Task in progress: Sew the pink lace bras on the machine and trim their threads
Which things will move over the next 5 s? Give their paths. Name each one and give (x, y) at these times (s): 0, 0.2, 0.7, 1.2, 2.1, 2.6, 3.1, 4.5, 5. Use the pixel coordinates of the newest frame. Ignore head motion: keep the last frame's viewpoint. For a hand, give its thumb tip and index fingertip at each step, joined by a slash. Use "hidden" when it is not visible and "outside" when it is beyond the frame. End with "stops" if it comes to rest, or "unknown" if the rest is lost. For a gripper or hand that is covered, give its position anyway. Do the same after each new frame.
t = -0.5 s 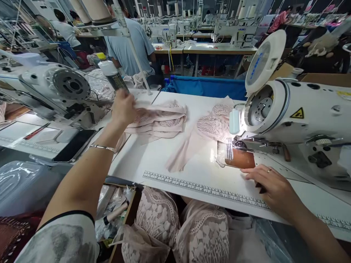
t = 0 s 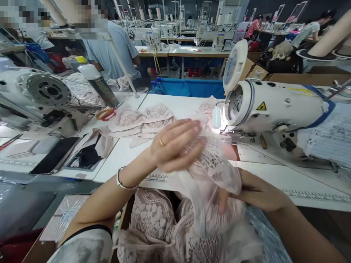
pink lace bra: (211, 179) (215, 174) (209, 177) (210, 172) (209, 178) (214, 178) (230, 174) (227, 183) (226, 183)
small black thread snips: (250, 188) (227, 180) (227, 169) (215, 169) (217, 177) (223, 179) (240, 157) (223, 155) (222, 154)
right hand: (223, 185)/(221, 200) (219, 177)/(214, 187) (217, 162)/(221, 175) (214, 165)/(218, 173) (220, 177)/(218, 180) (223, 177)/(227, 185) (248, 157)/(248, 164) (227, 148)/(221, 145) (225, 149)/(220, 144)

